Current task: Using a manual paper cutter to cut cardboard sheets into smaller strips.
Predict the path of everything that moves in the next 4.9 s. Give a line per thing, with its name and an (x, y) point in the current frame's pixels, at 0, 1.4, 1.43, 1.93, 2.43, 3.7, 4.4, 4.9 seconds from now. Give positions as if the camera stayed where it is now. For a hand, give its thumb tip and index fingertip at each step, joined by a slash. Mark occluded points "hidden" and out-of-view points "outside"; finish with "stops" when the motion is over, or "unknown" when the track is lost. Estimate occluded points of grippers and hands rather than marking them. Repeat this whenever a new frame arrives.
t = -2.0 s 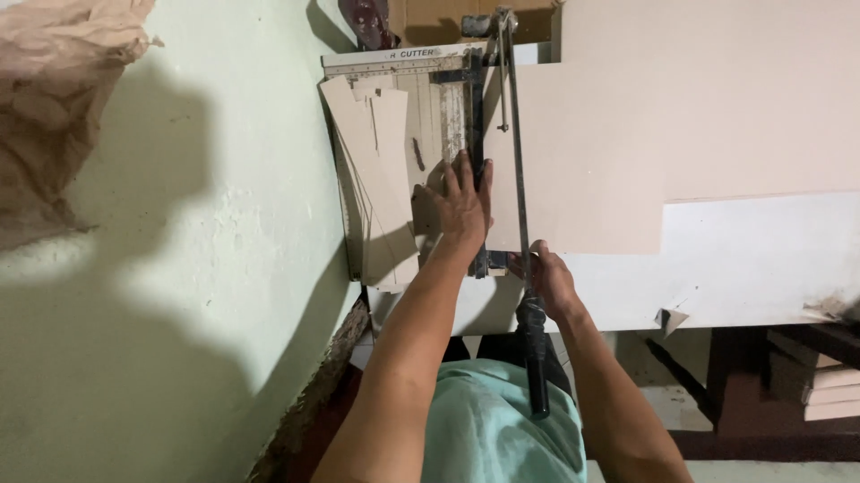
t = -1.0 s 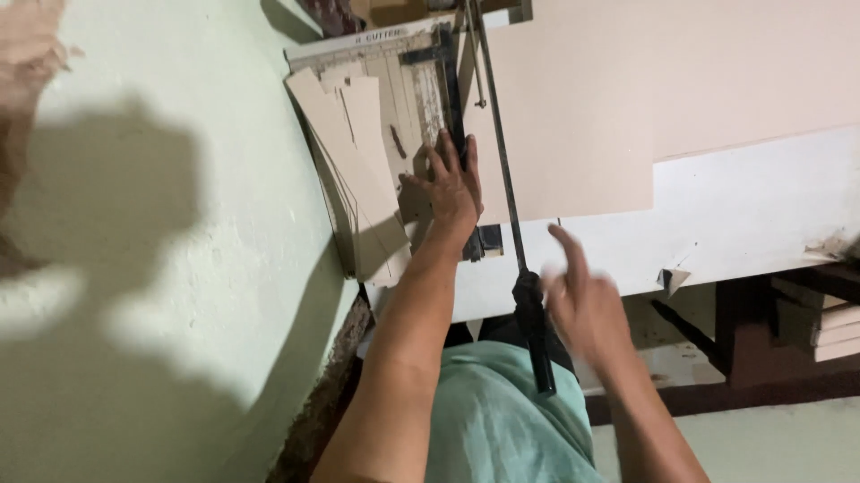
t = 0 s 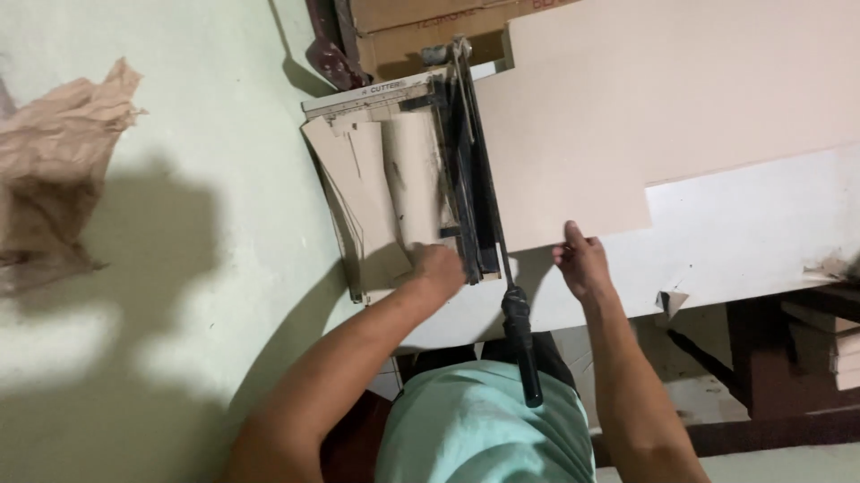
paper cutter blade arm with black handle: (503, 244) (503, 244) (503, 244) (503, 244) (503, 244) (503, 244) (503, 244) (491, 230)
short beige cardboard sheet: (564, 152) (537, 157) (532, 156) (541, 185) (516, 159) (520, 156) (507, 172) (508, 175)
cardboard strip: (417, 185) (375, 194) (375, 194) hidden hidden hidden hidden hidden
cardboard strip: hidden hidden hidden hidden hidden (417, 183) (354, 215) (354, 215)
left hand: (440, 274)/(434, 282) (478, 219)/(483, 199) (471, 221)/(476, 207) (446, 246)/(443, 240) (469, 233)/(462, 176) (454, 273)/(450, 282) (477, 241)/(464, 179) (473, 243)/(465, 179)
right hand: (569, 226)/(572, 239) (512, 322)/(529, 286) (520, 313)/(527, 285) (556, 255)/(552, 264) (527, 244)/(524, 268) (573, 235)/(592, 207) (551, 246)/(565, 219) (494, 326)/(511, 285)

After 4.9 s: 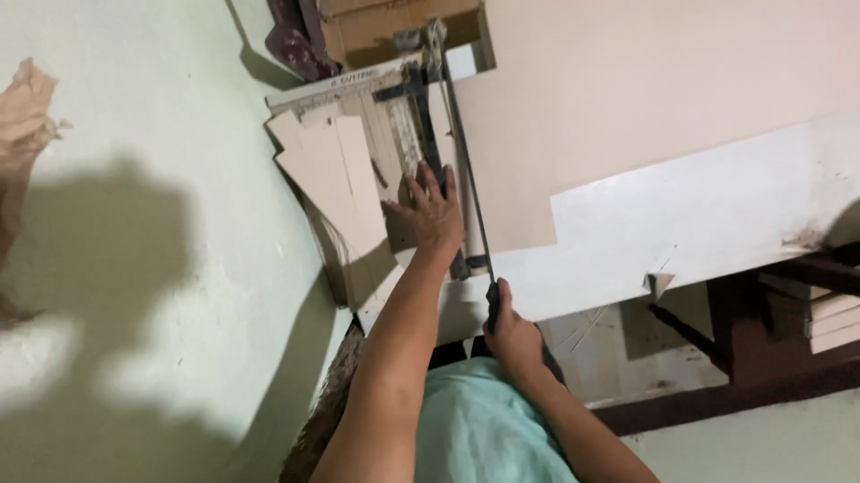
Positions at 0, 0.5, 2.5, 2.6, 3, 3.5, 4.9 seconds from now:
paper cutter blade arm with black handle: (480, 221) (492, 234) stops
short beige cardboard sheet: (494, 162) (506, 157) (498, 168) (494, 165) (477, 179) (472, 168) (465, 156)
cardboard strip: hidden hidden (444, 184) (395, 182) (380, 183) (380, 183) hidden
left hand: (461, 236)/(450, 169) (465, 212)/(472, 211) (461, 249)/(460, 253) (442, 275)/(437, 274) (448, 237)/(450, 203) (466, 238)/(450, 171) (472, 245)/(488, 231)
right hand: (489, 322)/(504, 278) (532, 270)/(544, 245) (529, 245)/(540, 227) (522, 239)/(531, 213) (513, 247)/(513, 216) (517, 241)/(515, 225) (503, 230)/(518, 220)

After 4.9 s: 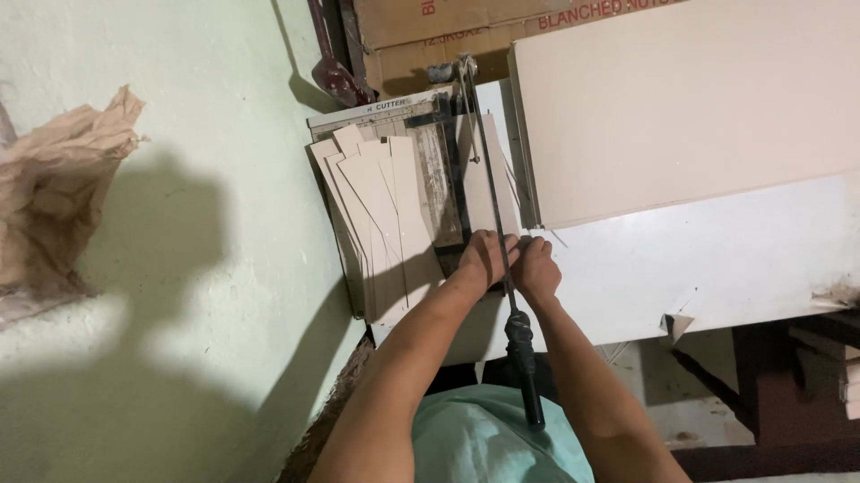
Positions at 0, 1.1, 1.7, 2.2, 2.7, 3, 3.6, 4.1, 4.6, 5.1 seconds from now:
paper cutter blade arm with black handle: (504, 258) (504, 258) (504, 258) (495, 242) (502, 261) stops
short beige cardboard sheet: (485, 185) (478, 191) (479, 188) (480, 192) (418, 203) (408, 219) hidden hidden hidden hidden
left hand: (485, 271)/(501, 258) (470, 253)/(471, 227) (477, 250)/(468, 189) (486, 247)/(483, 198) (444, 280)/(443, 283) (400, 274)/(408, 261) (441, 227)/(374, 187) (387, 217)/(350, 201) (391, 226)/(343, 215) (366, 228)/(358, 237)
right hand: (517, 258)/(533, 250) (506, 232)/(496, 228) (501, 324)/(534, 272) (497, 346)/(524, 308) (591, 357)/(595, 348) (616, 431)/(614, 430) (662, 421)/(664, 419) (685, 364)/(683, 360) (670, 363)/(671, 358) (656, 365)/(654, 360)

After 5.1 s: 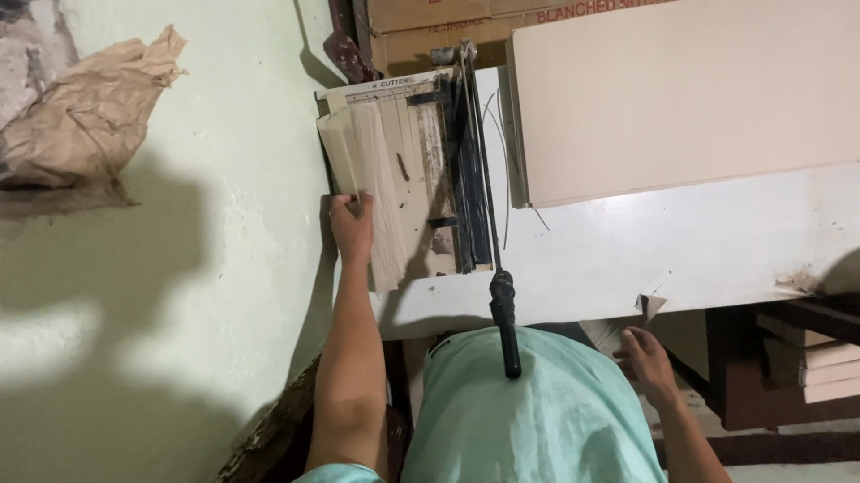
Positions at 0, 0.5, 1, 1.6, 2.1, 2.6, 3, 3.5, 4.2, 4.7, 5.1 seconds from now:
long beige cardboard sheet: (691, 98) (691, 98) (691, 98) (691, 98) (734, 92) (757, 91) (700, 158) (689, 162) (659, 175) (642, 157) (634, 151)
left hand: (365, 192)/(358, 201) (330, 196)/(331, 203) (387, 196)/(337, 185) (496, 159)/(465, 131) (548, 170)/(531, 171) (602, 165)/(594, 170) (464, 247)/(467, 234) (488, 265)/(496, 249) (451, 291)/(455, 276) (470, 226)/(466, 180) (466, 230)/(464, 171)
right hand: (627, 331)/(627, 330) (620, 329)/(627, 328) (622, 323)/(628, 323) (597, 198)/(621, 189) (579, 200)/(598, 178) (681, 185)/(663, 201) (605, 245)/(610, 256) (597, 249)/(604, 263) (560, 269)/(563, 279) (536, 239)/(533, 240) (529, 237)/(524, 247)

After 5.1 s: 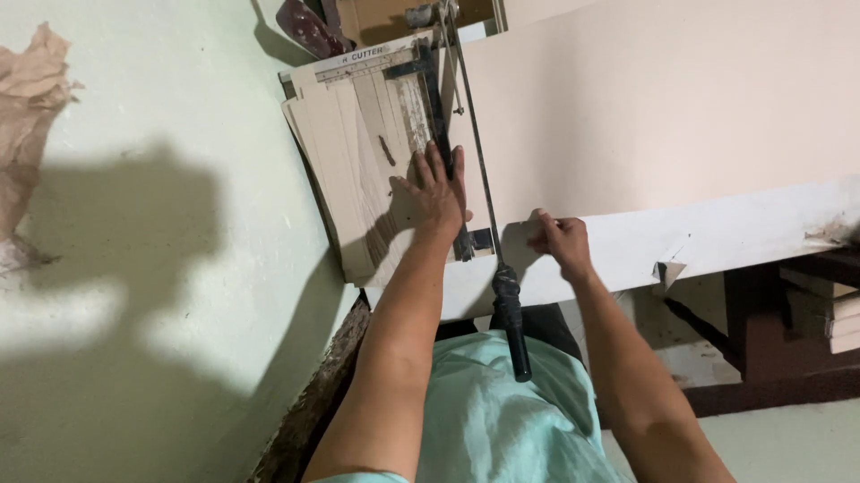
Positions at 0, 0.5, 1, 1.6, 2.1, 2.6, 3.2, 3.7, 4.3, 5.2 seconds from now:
paper cutter blade arm with black handle: (492, 217) (478, 194) (493, 218) (493, 218) (493, 218) (479, 193) (491, 214) (491, 214) (491, 214) (486, 208)
long beige cardboard sheet: (652, 111) (671, 91) (707, 96) (693, 132) (657, 103) (682, 86) (683, 88) (661, 104) (640, 101) (658, 93)
cardboard strip: hidden hidden (463, 156) (383, 155) (383, 155) (383, 155) (383, 155) (383, 155) (383, 155) hidden
cardboard strip: hidden hidden hidden hidden hidden hidden (397, 153) (373, 159) (383, 173) (382, 171)
left hand: (467, 217)/(458, 151) (468, 217)/(459, 152) (464, 200)/(465, 205) (447, 206)/(443, 186) (470, 214)/(457, 148) (465, 213)/(455, 146) (469, 238)/(460, 247) (435, 191)/(416, 169) (418, 227)/(414, 204) (465, 208)/(453, 143)
right hand: (537, 219)/(531, 229) (494, 301)/(508, 260) (570, 230)/(579, 224) (583, 230)/(579, 238) (562, 208)/(558, 215) (499, 310)/(507, 262) (589, 198)/(593, 206) (550, 210)/(543, 221) (551, 209)/(544, 221) (477, 314)/(510, 248)

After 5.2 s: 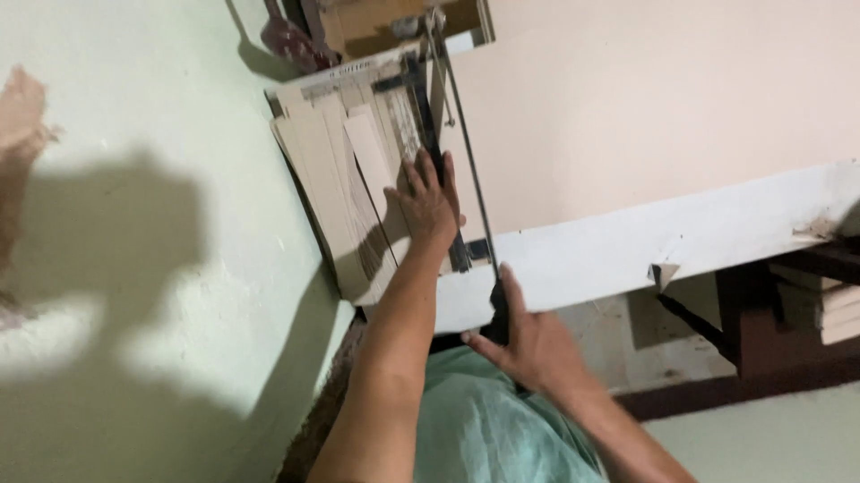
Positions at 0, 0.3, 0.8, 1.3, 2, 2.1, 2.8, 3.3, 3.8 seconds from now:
paper cutter blade arm with black handle: (484, 221) (478, 199) (482, 210) (478, 195) (490, 233) (490, 233) (490, 233) (486, 215) (487, 228)
long beige cardboard sheet: (652, 107) (689, 97) (690, 105) (694, 101) (677, 109) (680, 127) (660, 117) (677, 110) (672, 117)
left hand: (462, 220)/(447, 156) (462, 222)/(447, 155) (463, 222)/(446, 156) (465, 219)/(449, 158) (446, 263)/(440, 270) (433, 258)/(428, 263) (461, 228)/(450, 159) (460, 226)/(461, 162) (450, 267)/(444, 269)
right hand: (479, 330)/(509, 261) (496, 314)/(504, 269) (494, 323)/(506, 274) (494, 310)/(503, 269) (586, 207)/(589, 218) (588, 227)/(588, 240) (519, 265)/(531, 246) (497, 323)/(515, 272) (582, 218)/(589, 226)

